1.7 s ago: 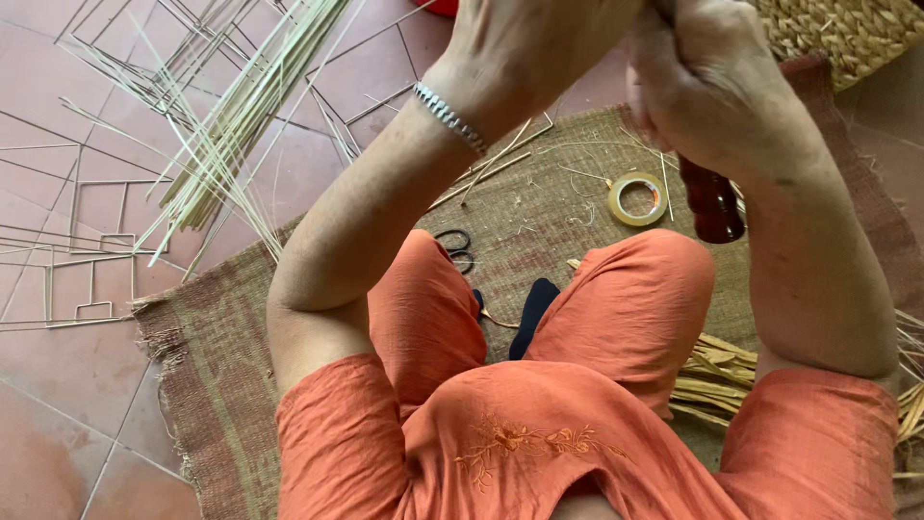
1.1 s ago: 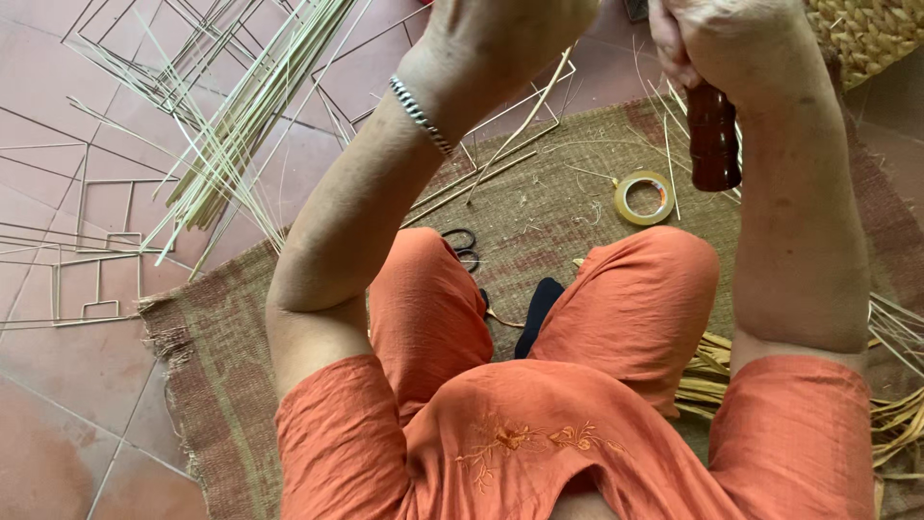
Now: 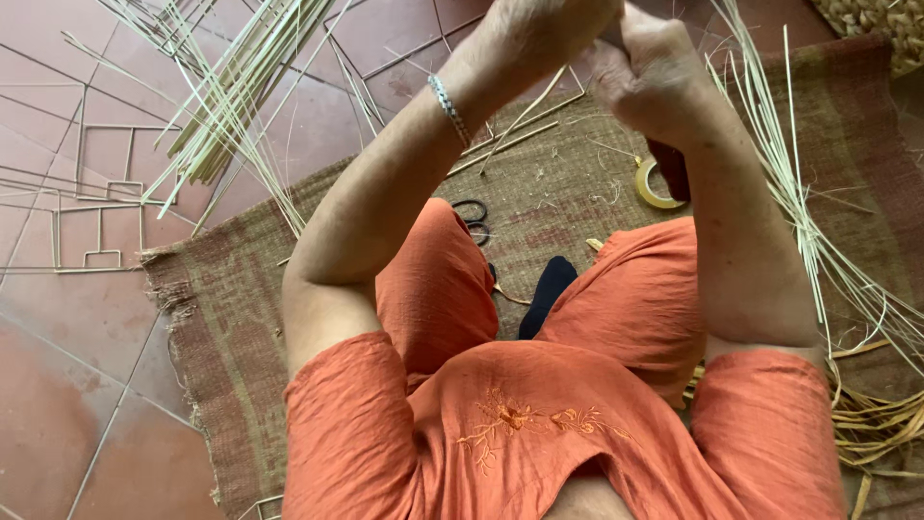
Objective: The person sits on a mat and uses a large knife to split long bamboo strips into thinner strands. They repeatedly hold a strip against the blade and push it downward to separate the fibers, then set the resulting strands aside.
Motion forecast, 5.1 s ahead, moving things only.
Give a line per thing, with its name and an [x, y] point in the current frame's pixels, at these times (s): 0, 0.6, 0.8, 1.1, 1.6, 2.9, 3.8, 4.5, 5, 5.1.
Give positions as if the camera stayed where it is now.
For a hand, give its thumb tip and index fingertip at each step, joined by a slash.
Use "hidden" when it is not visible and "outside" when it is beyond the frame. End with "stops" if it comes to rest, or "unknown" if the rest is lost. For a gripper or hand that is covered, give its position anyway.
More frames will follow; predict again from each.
large knife with wooden handle: [664, 152] [607, 75] [560, 137] [561, 133] [543, 124] [505, 88] [515, 47] [536, 27] outside outside
long pale bamboo strip: [537, 98] [527, 90] [514, 107] [566, 73] [541, 57] [514, 61] [506, 50] [527, 38] [545, 69] [539, 80]
left hand: [623, 12]/[603, 21] [569, 10]/[552, 25] [587, 23]/[569, 37] [566, 31]/[563, 55] [527, 39]/[533, 64] [459, 131]/[452, 137] [486, 102]/[482, 100] [503, 92]/[502, 97] [472, 171]/[470, 174] [466, 183]/[463, 181]
right hand: [581, 45]/[577, 26] [586, 53]/[579, 58] [542, 109]/[547, 79] [539, 107]/[540, 84] [524, 101]/[520, 83] [529, 112]/[524, 106] [532, 76]/[549, 40] [577, 36]/[576, 30] [626, 5]/outside [627, 11]/outside

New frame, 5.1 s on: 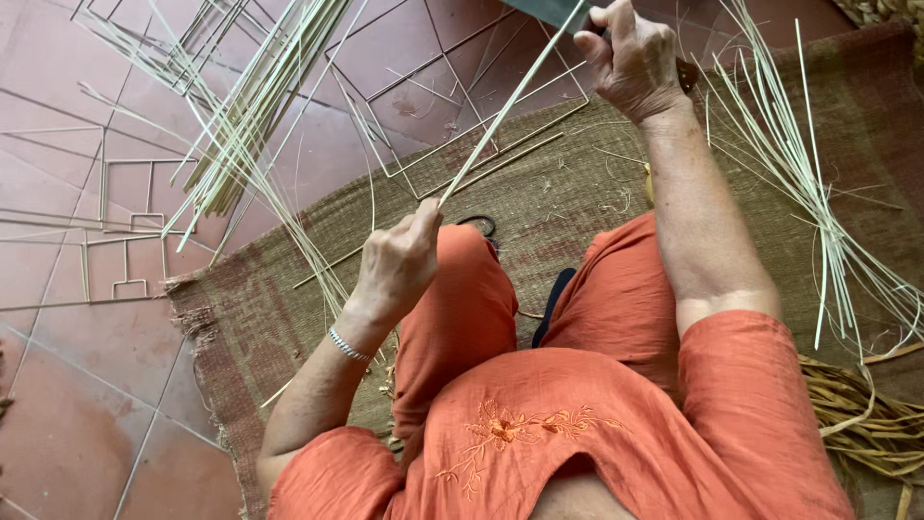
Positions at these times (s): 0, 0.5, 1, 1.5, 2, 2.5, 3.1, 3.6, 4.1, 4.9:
large knife with wooden handle: [580, 17] [567, 12] [563, 10] [599, 17] [517, 56] [583, 50] [675, 41] [602, 49] [494, 108] [364, 200]
long pale bamboo strip: [505, 108] [492, 126] [474, 114] [469, 135] [451, 128] [421, 124] [446, 68] [384, 85] [291, 111] [252, 290]
split bamboo strand: hidden hidden hidden hidden hidden hidden [488, 43] [383, 115] stops
left hand: [436, 218]/[434, 216] [414, 257]/[414, 234] [400, 215]/[403, 211] [409, 227]/[407, 217] [391, 216]/[386, 215] [373, 213]/[373, 222] [432, 95]/[429, 100] unknown
right hand: [591, 31]/[605, 17] [572, 31]/[593, 26] [573, 23]/[583, 31] [608, 15]/[617, 17] [553, 70]/[556, 80] [655, 2]/[652, 19] [703, 1]/[676, 8] [650, 7]/[601, 61] [513, 82]/[480, 99] [377, 189]/[346, 206]

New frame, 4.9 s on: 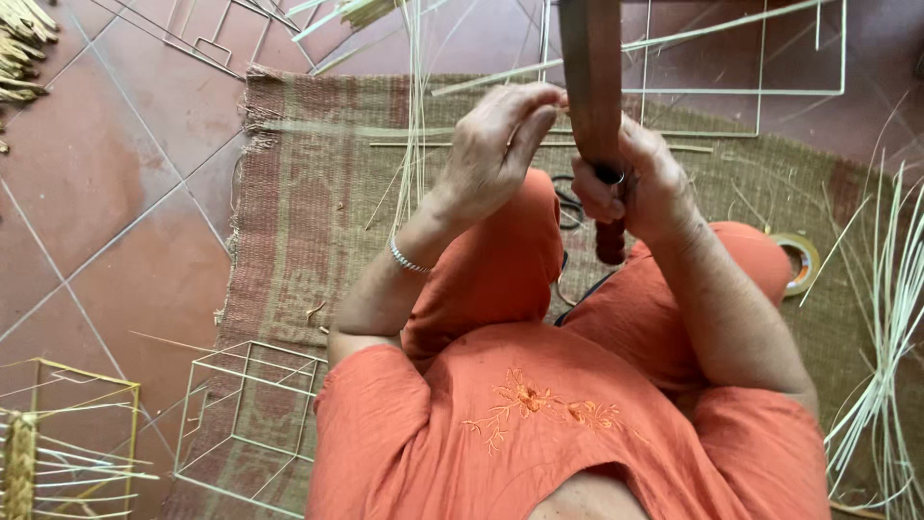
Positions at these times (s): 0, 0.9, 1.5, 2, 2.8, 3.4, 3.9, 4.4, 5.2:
large knife with wooden handle: [596, 116] [609, 127] [604, 130] [600, 129] [628, 119] [695, 110] [606, 120] [719, 117] [898, 53]
long pale bamboo strip: [426, 133] [427, 156] [429, 162] [423, 160] [455, 158] [516, 136] [576, 144] [633, 109] [783, 33]
left hand: [553, 120]/[554, 95] [558, 141]/[554, 126] [554, 141]/[546, 136] [562, 141]/[546, 142] [542, 154]/[540, 150] [518, 143]/[517, 139] [570, 148]/[565, 147] [541, 132]/[541, 133] [698, 23]/[704, 32]
right hand: [626, 114]/[567, 109] [647, 144]/[568, 118] [648, 154]/[562, 124] [638, 150]/[564, 129] [666, 144]/[573, 134] [735, 125]/[642, 127] [647, 147]/[572, 154] [766, 114]/[654, 100] outside/[887, 68]

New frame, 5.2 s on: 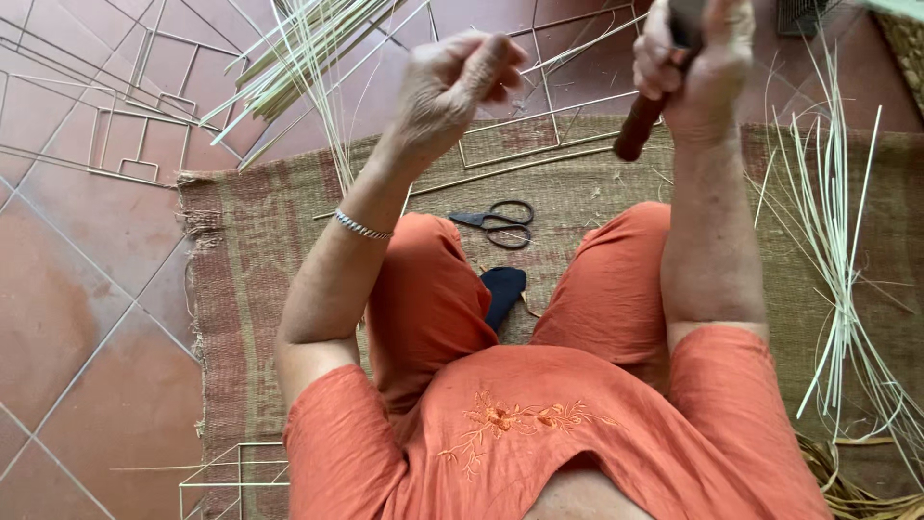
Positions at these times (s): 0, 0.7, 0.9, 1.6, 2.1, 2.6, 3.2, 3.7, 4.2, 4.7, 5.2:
large knife with wooden handle: [679, 36] [548, 43] [640, 13] [670, 19] [696, 24] [580, 29] [651, 77] [665, 79] [687, 57] [698, 60] [701, 46]
long pale bamboo strip: [592, 40] [514, 82] [522, 101] [592, 150] [503, 82] [488, 105] [539, 111] [560, 89] [538, 98] [583, 79] [431, 84]
thin bamboo strand: hidden hidden hidden hidden hidden [477, 71] [246, 175] [271, 177] hidden hidden hidden
left hand: [506, 51]/[523, 55] [488, 115]/[501, 124] [450, 187]/[465, 191] [419, 296]/[431, 292] [441, 187]/[451, 189] [432, 171]/[444, 169] [200, 177]/[213, 174] [278, 194]/[286, 197] [356, 154]/[350, 139] [498, 130]/[496, 134] [403, 59]/[395, 52]
right hand: outside/[678, 48] [563, 70]/[588, 7] [632, 38]/outside unknown

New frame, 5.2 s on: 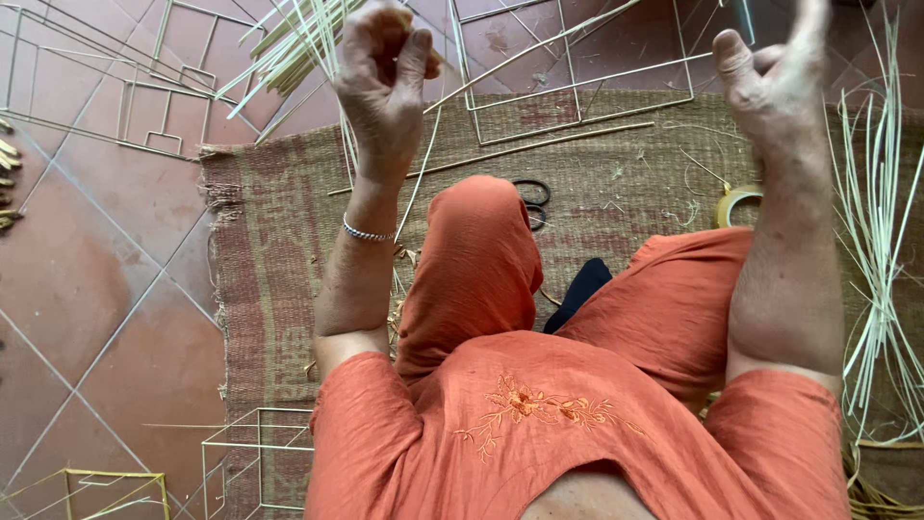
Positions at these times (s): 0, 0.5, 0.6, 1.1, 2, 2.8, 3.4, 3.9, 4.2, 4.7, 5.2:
large knife with wooden handle: [746, 22] [571, 100] [555, 106] [497, 135] [520, 136] [522, 138] [519, 140] [516, 142] [517, 143] [512, 146] [520, 137]
long pale bamboo strip: [448, 65] [300, 175] [322, 183] [372, 220] [360, 198] [352, 212] [345, 213] [340, 212] [341, 214] [344, 221] [363, 204]
left hand: [419, 39]/[411, 30] [380, 142]/[386, 142] [378, 161]/[389, 162] [466, 151]/[465, 143] [475, 150]/[470, 146] [475, 145]/[471, 149] [475, 149]/[470, 154] [476, 151]/[475, 155] [480, 152]/[477, 156] [481, 159]/[474, 163] [481, 158]/[472, 162]
right hand: [734, 41]/outside [605, 100]/[552, 102] [589, 100]/[532, 115] [533, 129]/[479, 146] [553, 128]/[483, 136] [551, 125]/[483, 135] [549, 129]/[484, 139] [548, 129]/[488, 155] [546, 133]/[489, 155] [546, 135]/[494, 168] [552, 126]/[490, 152]

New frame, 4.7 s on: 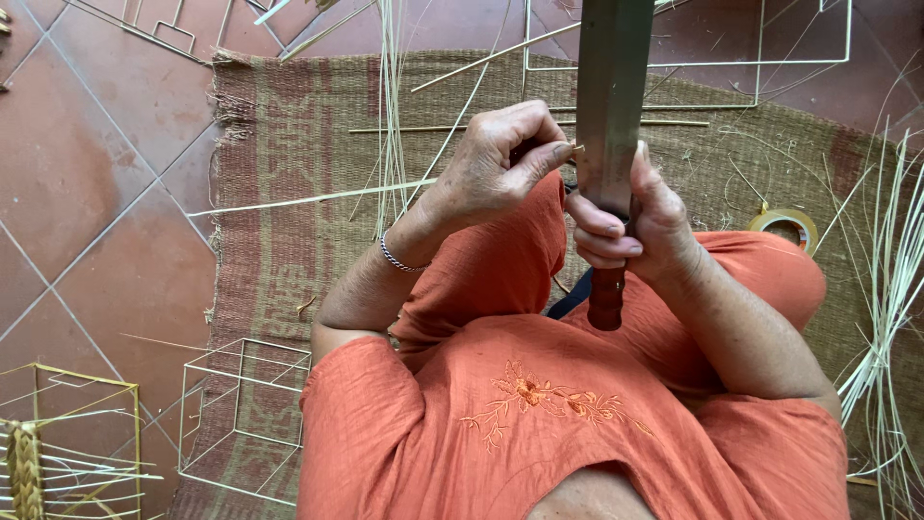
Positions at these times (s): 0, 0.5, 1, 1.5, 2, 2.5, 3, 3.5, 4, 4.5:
large knife with wooden handle: [608, 144] [626, 139] [615, 140] [613, 140] [677, 141] [659, 136] [636, 133] [649, 138] [711, 125] [814, 113]
long pale bamboo strip: [390, 188] [417, 173] [384, 188] [424, 207] [479, 202] [475, 209] [466, 225] [445, 237] [550, 173] [545, 152]
left hand: [566, 150]/[556, 152] [567, 151]/[554, 150] [567, 150]/[553, 156] [583, 154]/[568, 165] [603, 161]/[586, 176] [610, 165]/[589, 179] [622, 173]/[601, 123] [619, 165]/[618, 159] [392, 181]/[412, 182] [205, 193]/[236, 198]
right hand: [654, 143]/[578, 164] [672, 137]/[581, 147] [664, 131]/[575, 157] [660, 144]/[583, 166] [724, 141]/[609, 158] [703, 154]/[610, 161] [690, 154]/[607, 169] [691, 142]/[630, 184] [765, 104]/[679, 132] [885, 101]/[793, 125]

